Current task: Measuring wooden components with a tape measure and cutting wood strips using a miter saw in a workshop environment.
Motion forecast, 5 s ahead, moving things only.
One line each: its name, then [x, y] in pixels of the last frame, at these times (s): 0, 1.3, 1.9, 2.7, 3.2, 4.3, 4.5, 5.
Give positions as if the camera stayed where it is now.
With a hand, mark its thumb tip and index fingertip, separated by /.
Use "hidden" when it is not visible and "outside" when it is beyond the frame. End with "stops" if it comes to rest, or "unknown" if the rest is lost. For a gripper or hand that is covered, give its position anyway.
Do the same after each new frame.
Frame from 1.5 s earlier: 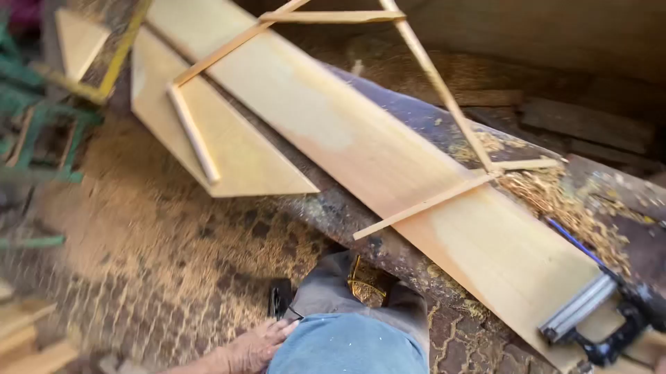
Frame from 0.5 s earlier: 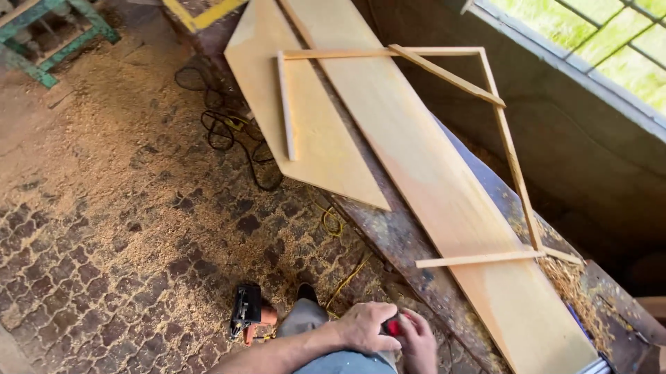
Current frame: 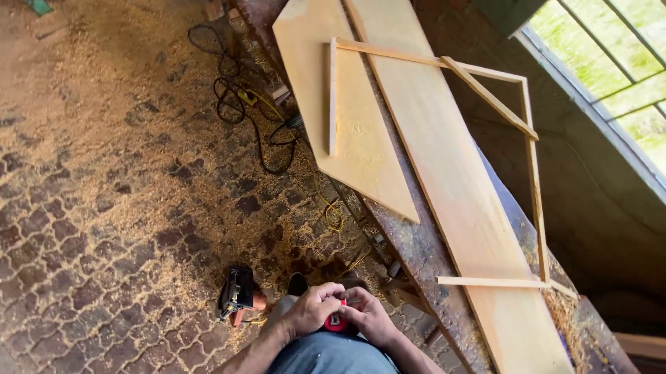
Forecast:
red tape measure: [335, 318] [285, 223] [336, 182] [345, 187] stops
left hand: [341, 304]/[343, 303] [294, 215]/[289, 235] [330, 160]/[336, 172] [337, 166]/[343, 180] stops
right hand: [343, 306]/[341, 299] [402, 96]/[400, 95] [362, 168]/[362, 169] [362, 163]/[364, 167] [362, 161]/[363, 167] [341, 143]/[340, 148] stops

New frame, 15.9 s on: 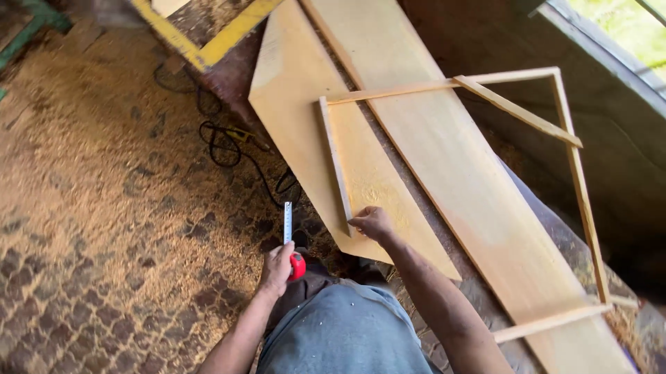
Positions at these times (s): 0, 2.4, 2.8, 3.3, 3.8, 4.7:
red tape measure: [296, 266] [265, 253] [317, 227] [337, 202] [311, 224] [305, 220]
braced wooden strip frame: [460, 81] [460, 81] [460, 81] [454, 83] [421, 84] [422, 82]
left hand: [291, 242]/[298, 253] [285, 247]/[275, 244] [335, 204]/[324, 213] [346, 184]/[333, 187] [318, 205]/[311, 208] [317, 201]/[308, 206]
right hand: [350, 221]/[357, 223] [377, 368]/[375, 372] [475, 358]/[476, 359] [534, 316]/[551, 324] [529, 307]/[546, 310] [532, 311]/[549, 314]

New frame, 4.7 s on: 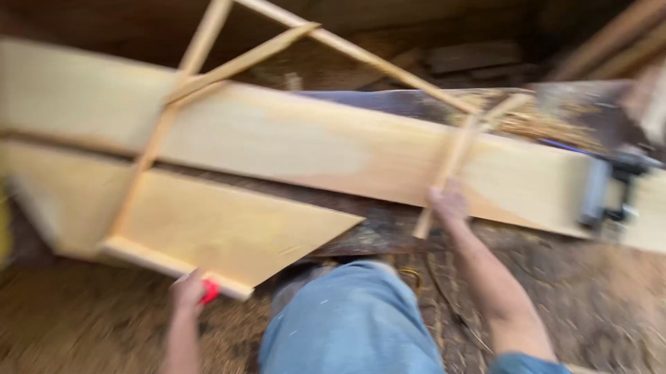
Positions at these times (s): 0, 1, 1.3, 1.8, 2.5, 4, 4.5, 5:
red tape measure: [208, 290] outside [218, 364] outside hidden hidden hidden hidden
left hand: [201, 268]/[203, 275] [229, 354]/[227, 352] [213, 346]/[204, 342] [255, 362]/[259, 362] outside unknown
right hand: [433, 191]/[451, 177] [397, 312]/[398, 309] [381, 301]/[387, 293] [403, 307]/[403, 300] [406, 306]/[406, 305] outside outside outside

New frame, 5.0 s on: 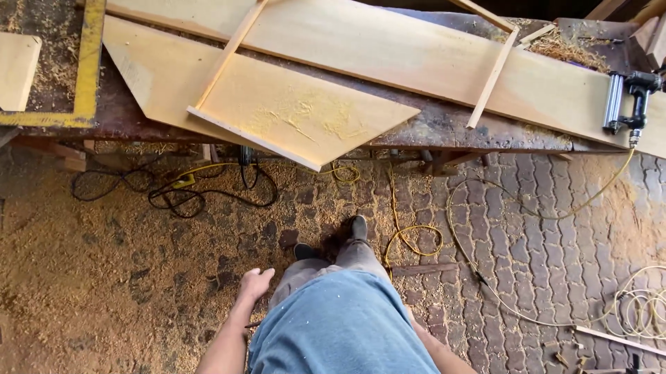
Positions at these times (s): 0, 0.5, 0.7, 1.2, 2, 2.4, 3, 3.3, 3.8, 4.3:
left hand: [273, 271]/[257, 270] [269, 313]/[265, 325] [268, 320]/[268, 329] [274, 300]/[264, 312] [269, 292]/[258, 299] [276, 297]/[265, 308] [321, 251]/[307, 257] [342, 228]/[324, 233] [345, 222]/[330, 231] [340, 220]/[321, 222]
right hand: [396, 303]/[388, 304] [403, 264]/[406, 263] [385, 260]/[386, 258] [391, 263]/[393, 263] [386, 268]/[388, 270] [390, 266]/[391, 267] [439, 240]/[439, 242] [460, 209]/[460, 211] [466, 218]/[465, 220] [441, 244]/[442, 247]

